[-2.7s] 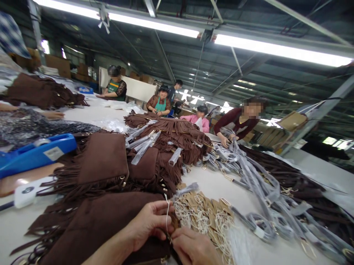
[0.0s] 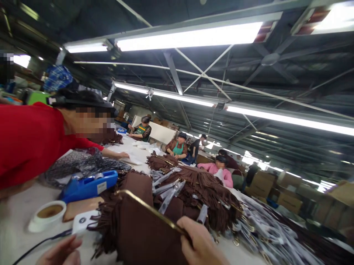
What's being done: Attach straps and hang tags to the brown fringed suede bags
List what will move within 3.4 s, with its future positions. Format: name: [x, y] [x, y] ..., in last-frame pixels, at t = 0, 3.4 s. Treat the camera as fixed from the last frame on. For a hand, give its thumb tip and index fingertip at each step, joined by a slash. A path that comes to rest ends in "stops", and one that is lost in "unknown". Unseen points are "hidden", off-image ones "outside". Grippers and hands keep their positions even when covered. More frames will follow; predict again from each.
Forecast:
brown fringed suede bag: [148, 232] outside
right hand: [182, 238]/[173, 236] outside

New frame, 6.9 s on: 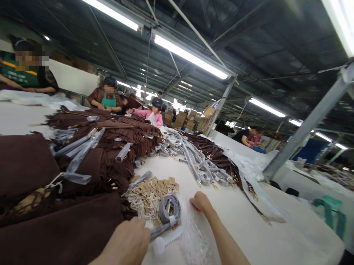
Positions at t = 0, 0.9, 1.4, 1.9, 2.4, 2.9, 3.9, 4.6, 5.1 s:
coiled plastic-wrapped strap with gold clasps: hidden [169, 210] [166, 209] [161, 215] [160, 213] [159, 211] [152, 214] [155, 217] [155, 221]
right hand: [187, 198]/[191, 202] [199, 180]/[201, 183] [199, 180]/[198, 180] [163, 202]/[157, 204] [138, 227]/[133, 231] [158, 208]/[158, 217] [149, 207]/[149, 216] [149, 206]/[145, 199] [155, 197]/[148, 202]

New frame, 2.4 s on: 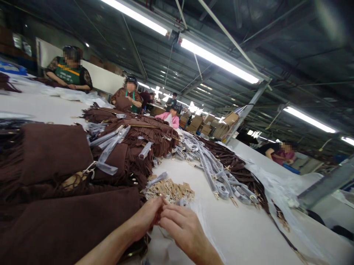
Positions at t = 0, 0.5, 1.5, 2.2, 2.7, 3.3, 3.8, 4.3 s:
coiled plastic-wrapped strap with gold clasps: [177, 215] [175, 213] [168, 214] [172, 218] [171, 221] [171, 225] stops
left hand: [168, 195]/[169, 212] [167, 199]/[168, 192] [163, 189]/[168, 188] [169, 192]/[170, 198] [169, 190]/[167, 199] [167, 197]/[168, 194] [165, 199]/[175, 202] [154, 177]/[152, 185]
right hand: [162, 225]/[156, 227] [177, 210]/[177, 220] [168, 207]/[167, 216] [170, 207]/[165, 198] [176, 198]/[168, 202] [167, 195]/[165, 191] [164, 198]/[165, 194] [172, 204]/[171, 209]

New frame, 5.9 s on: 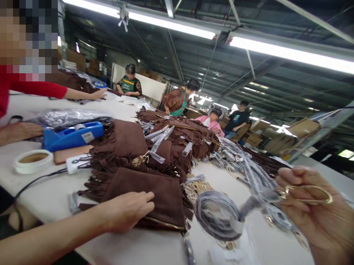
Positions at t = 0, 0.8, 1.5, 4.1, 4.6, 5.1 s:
brown fringed suede bag: [145, 199] [140, 201] [146, 201] hidden hidden [139, 189]
coiled plastic-wrapped strap with gold clasps: [218, 215] [155, 224] [143, 191] hidden hidden [153, 204]
left hand: [138, 215]/[149, 214] [137, 205]/[160, 183] [141, 173]/[154, 177] unknown
right hand: [292, 171]/[290, 178] [195, 174]/[193, 178] [158, 173]/[155, 182] unknown

